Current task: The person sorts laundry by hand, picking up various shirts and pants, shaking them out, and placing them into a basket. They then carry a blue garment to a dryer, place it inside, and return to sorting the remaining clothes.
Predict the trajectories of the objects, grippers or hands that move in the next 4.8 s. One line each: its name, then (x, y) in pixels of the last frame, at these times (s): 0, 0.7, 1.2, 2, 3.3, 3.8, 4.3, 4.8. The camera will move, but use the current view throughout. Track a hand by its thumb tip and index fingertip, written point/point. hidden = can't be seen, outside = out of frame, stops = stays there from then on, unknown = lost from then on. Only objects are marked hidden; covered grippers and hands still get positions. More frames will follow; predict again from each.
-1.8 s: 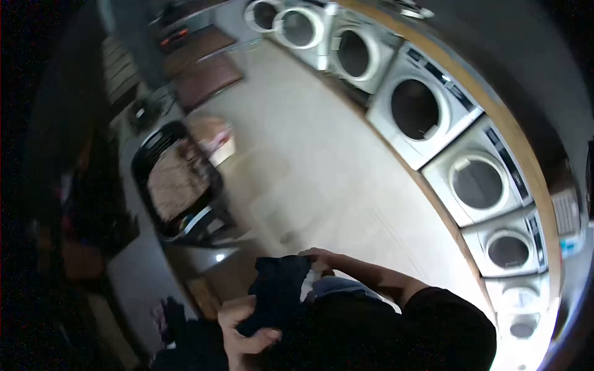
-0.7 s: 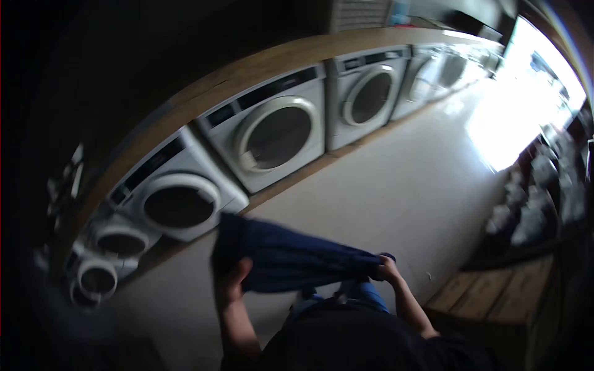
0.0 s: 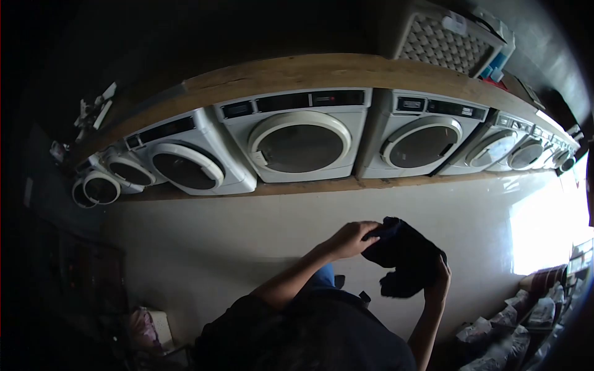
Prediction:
dark blue garment: (407, 256) (494, 188) (417, 171) (242, 204) (267, 177) hidden hidden hidden
round dryer door: (300, 145) (300, 145) (300, 145) (300, 145) (328, 184) (323, 181) (305, 162) (300, 146)
left hand: (377, 239)/(381, 225) (493, 199)/(496, 188) (430, 185)/(425, 181) (236, 203)/(242, 206) (257, 161)/(264, 161) (264, 192)/(260, 194) (228, 178)/(229, 181) (220, 178)/(220, 181)
right hand: (440, 257)/(429, 252) (515, 188)/(505, 177) (440, 156)/(426, 157) (262, 141)/(254, 129) (291, 201)/(312, 192) (281, 186)/(298, 191) (258, 148)/(265, 156) (291, 119)/(312, 111)

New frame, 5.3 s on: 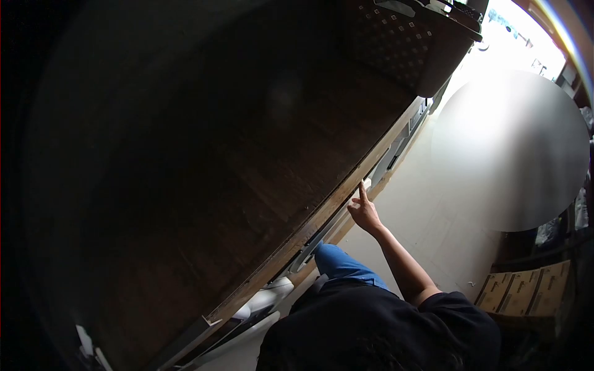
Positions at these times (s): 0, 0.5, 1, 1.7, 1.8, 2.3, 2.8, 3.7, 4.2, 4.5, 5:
left hand: (293, 312)/(294, 313) (300, 315)/(300, 316) (325, 303)/(323, 303) (453, 296)/(451, 294) (459, 297)/(457, 293) (515, 337)/(513, 335) unknown
right hand: (350, 207)/(365, 179) (357, 214)/(365, 183) (441, 314)/(443, 311) (472, 357)/(470, 358) (471, 366)/(468, 367) outside unknown

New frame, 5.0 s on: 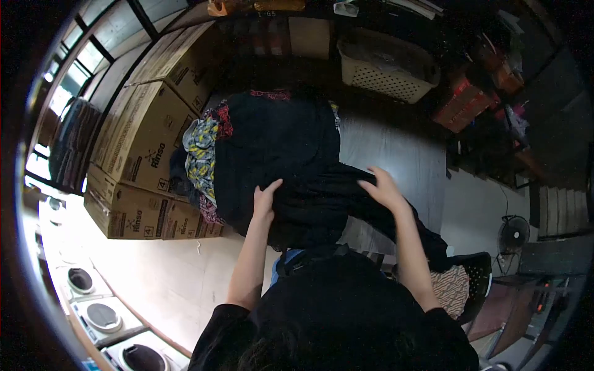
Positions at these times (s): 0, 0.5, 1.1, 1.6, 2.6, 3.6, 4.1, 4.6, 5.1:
black pants: (334, 204) (322, 193) (353, 146) (347, 136) (359, 138) (308, 200) (303, 194) (362, 199) (417, 208)
left hand: (282, 180)/(270, 179) (264, 154)/(268, 158) (365, 63)/(365, 62) outside/(353, 13) (159, 125)/(200, 82) (199, 202)/(206, 200) (188, 183)/(194, 177) (356, 198)/(345, 170) (390, 243)/(397, 224)
right hand: (363, 183)/(370, 168) (352, 147)/(356, 143) (399, 152)/(383, 103) (370, 172)/(366, 164) (425, 83)/(424, 69) (420, 208)/(430, 207) (414, 188)/(421, 180) (443, 204)/(443, 203) (391, 194)/(392, 194)

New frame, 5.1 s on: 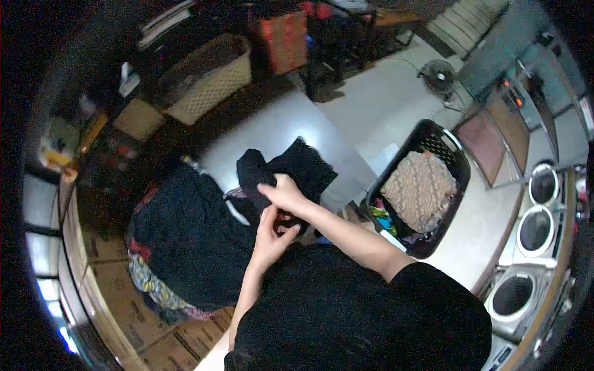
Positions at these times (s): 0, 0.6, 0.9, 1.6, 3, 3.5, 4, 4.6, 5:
black pants: (288, 176) (456, 135) (427, 180) stops
black T-shirt with red print: (190, 237) (190, 237) (190, 237) (182, 255) (205, 232) (140, 225) (194, 272) (141, 72) (231, 181)
left hand: (294, 226)/(285, 206) (233, 224)/(227, 218) (192, 255)/(175, 259) (173, 312)/(180, 312) (180, 253)/(182, 258) (63, 262)/(66, 256) (134, 302)/(126, 280) unknown
right hand: (260, 188)/(267, 183) (476, 174)/(468, 176) (376, 192)/(374, 190) (220, 212)/(224, 214) (219, 191)/(224, 179) (143, 64)/(150, 63) (337, 198)/(309, 139) outside (393, 159)/(371, 155)

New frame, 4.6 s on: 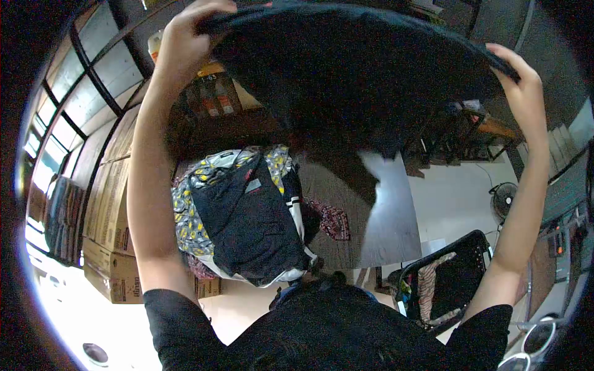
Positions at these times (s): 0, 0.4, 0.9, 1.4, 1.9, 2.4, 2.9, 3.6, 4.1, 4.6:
black T-shirt with red print: (357, 74) (353, 190) (353, 213) (360, 216) (410, 226) (510, 255) (454, 272) stops
black tank top with flower print: (249, 221) (249, 221) (249, 221) (249, 221) (249, 221) (249, 221) (249, 221) (249, 221) (217, 218) (206, 202)
left hand: (220, 31)/(234, 10) (252, 244)/(270, 233) (303, 179)/(303, 164) (342, 247)/(356, 225) (421, 214)/(420, 203) (338, 215)/(336, 211) (271, 230)/(254, 222) (218, 249)/(215, 251) (272, 273)/(261, 263) (206, 236)/(203, 221)
right hand: (500, 68)/(496, 58) (457, 239)/(446, 230) (420, 207)/(424, 200) (361, 253)/(373, 228) (413, 229)/(407, 222) (508, 264)/(516, 254) (409, 267)/(419, 260) (314, 251)/(316, 238) (295, 250)/(293, 245) (324, 201)/(315, 190)

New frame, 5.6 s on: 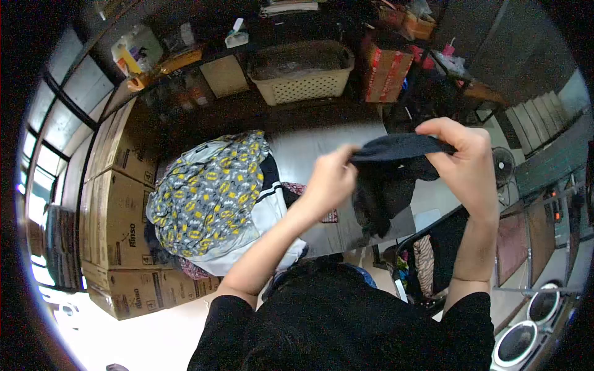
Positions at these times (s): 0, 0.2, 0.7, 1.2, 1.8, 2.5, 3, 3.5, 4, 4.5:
black tank top with flower print: (394, 167) (388, 178) (382, 162) (347, 73) (328, 236) (323, 190) (361, 179) (421, 214) (457, 276) (464, 264)
left hand: (355, 166)/(355, 149) (352, 153)/(353, 145) (226, 118)/(228, 95) (217, 43)/(218, 23) (250, 286)/(253, 274) (274, 202)/(269, 209) (273, 129)/(276, 111) (346, 176)/(343, 169) (449, 287)/(469, 260) (482, 254)/(498, 245)
right hand: (428, 145)/(425, 132) (462, 152)/(460, 141) (497, 157)/(501, 133) (480, 91)/(470, 66) (420, 264)/(411, 256) (373, 210)/(376, 200) (472, 174)/(472, 158) (494, 253)/(500, 249) (462, 279)/(456, 275) (482, 280)/(486, 269)

